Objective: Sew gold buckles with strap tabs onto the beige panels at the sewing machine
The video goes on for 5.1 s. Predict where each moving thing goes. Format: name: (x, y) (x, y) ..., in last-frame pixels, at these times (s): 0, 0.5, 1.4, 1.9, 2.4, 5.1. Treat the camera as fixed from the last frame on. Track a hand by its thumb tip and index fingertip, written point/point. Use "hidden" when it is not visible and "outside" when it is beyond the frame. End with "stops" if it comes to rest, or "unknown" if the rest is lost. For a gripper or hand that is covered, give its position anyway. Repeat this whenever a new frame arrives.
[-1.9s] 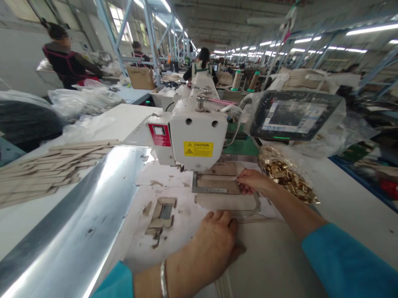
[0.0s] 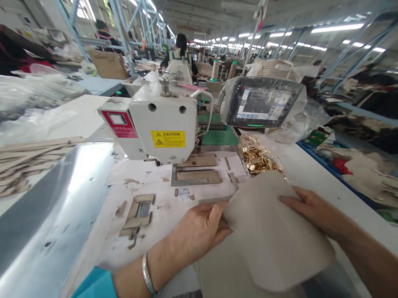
beige panel: (277, 232) (211, 179) (203, 178) (203, 177) stops
left hand: (227, 227)/(226, 211) (217, 231)/(209, 206) (206, 224)/(198, 201) (205, 220)/(200, 204) (204, 219)/(200, 204) unknown
right hand: (274, 201)/(268, 197) (228, 167)/(225, 165) (233, 178)/(227, 171) (237, 202)/(228, 195) (235, 195)/(232, 196) (238, 166)/(236, 166)

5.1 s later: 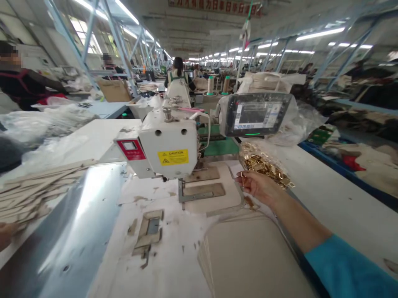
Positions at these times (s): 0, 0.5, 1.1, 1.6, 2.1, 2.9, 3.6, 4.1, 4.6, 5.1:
beige strap tab: hidden hidden (192, 198) (202, 184) (208, 184) stops
gold buckle: (241, 178) (238, 185) (227, 189) (226, 187) hidden hidden hidden hidden (225, 181) (225, 182)
right hand: (242, 175)/(240, 175) (236, 180)/(234, 180) (226, 189)/(223, 188) (227, 197)/(222, 193) (218, 181)/(225, 185) (216, 179)/(222, 182) (215, 181)/(223, 178) (219, 181)/(226, 183) (220, 176)/(224, 178) (220, 180)/(224, 176)

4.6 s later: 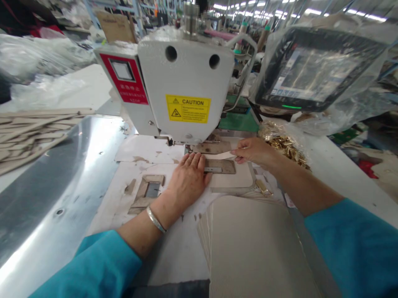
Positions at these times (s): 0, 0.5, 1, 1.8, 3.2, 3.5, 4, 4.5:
beige panel: (223, 166) (223, 166) (223, 166) (223, 166) (214, 165) (198, 164) (177, 159) (203, 160)
beige strap tab: (215, 156) (215, 156) (215, 156) (211, 157) (204, 157) (191, 156) (173, 151) (196, 152)
gold buckle: (238, 158) (237, 159) (237, 160) (235, 156) (226, 159) (214, 158) (197, 152) (218, 154)
left hand: (210, 173)/(205, 157) (210, 172)/(205, 156) (209, 172)/(205, 157) (233, 174)/(234, 161) (189, 170)/(182, 159) (175, 169)/(168, 159) (156, 166)/(151, 154) (175, 169)/(171, 153)
right hand: (232, 153)/(238, 155) (232, 156)/(238, 153) (233, 157)/(237, 154) (231, 160)/(234, 160) (224, 157)/(228, 161) (212, 157)/(215, 159) (195, 154)/(197, 156) (215, 153)/(216, 155)

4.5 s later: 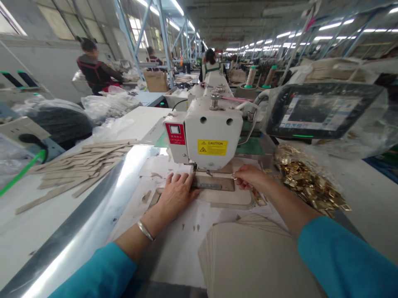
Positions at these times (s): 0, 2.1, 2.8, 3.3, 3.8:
beige panel: (260, 262) (285, 287) (256, 193) (240, 186) (238, 185)
left hand: (198, 190)/(194, 175) (256, 241)/(252, 234) (251, 251)/(243, 221) (244, 245)/(229, 210) (238, 235)/(233, 210)
right hand: (233, 176)/(234, 177) (335, 267)/(320, 245) (271, 173)/(268, 171) (252, 167)/(250, 166) (257, 169)/(256, 163)

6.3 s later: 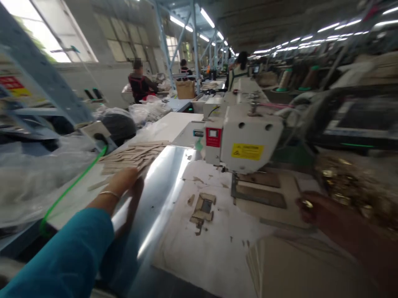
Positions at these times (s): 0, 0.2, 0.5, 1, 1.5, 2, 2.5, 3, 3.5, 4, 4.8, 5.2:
beige strap tab: hidden (144, 155) (192, 173) (260, 195) (268, 238) (287, 203) (269, 187) (262, 186) (269, 187) (265, 187) (266, 187) (256, 185)
gold buckle: hidden (302, 201) (299, 201) (305, 205) (313, 210) (301, 203) (295, 198) hidden hidden hidden hidden hidden

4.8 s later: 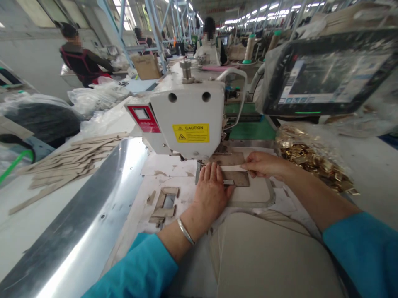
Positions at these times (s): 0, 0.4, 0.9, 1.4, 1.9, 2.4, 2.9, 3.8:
beige strap tab: (229, 168) (220, 169) (221, 169) (219, 169) (219, 169) (220, 168) (221, 168) (225, 169)
left hand: (230, 185)/(219, 166) (246, 188)/(241, 169) (246, 186)/(244, 169) (238, 186)/(241, 166) (237, 185)/(242, 167) (238, 185)/(241, 167) (242, 186)/(239, 175) (230, 192)/(226, 180)
right hand: (241, 166)/(245, 167) (244, 169)/(251, 172) (245, 168)/(250, 174) (241, 166)/(249, 164) (240, 166)/(252, 165) (244, 168)/(250, 169) (242, 170)/(250, 171) (246, 169)/(249, 172)

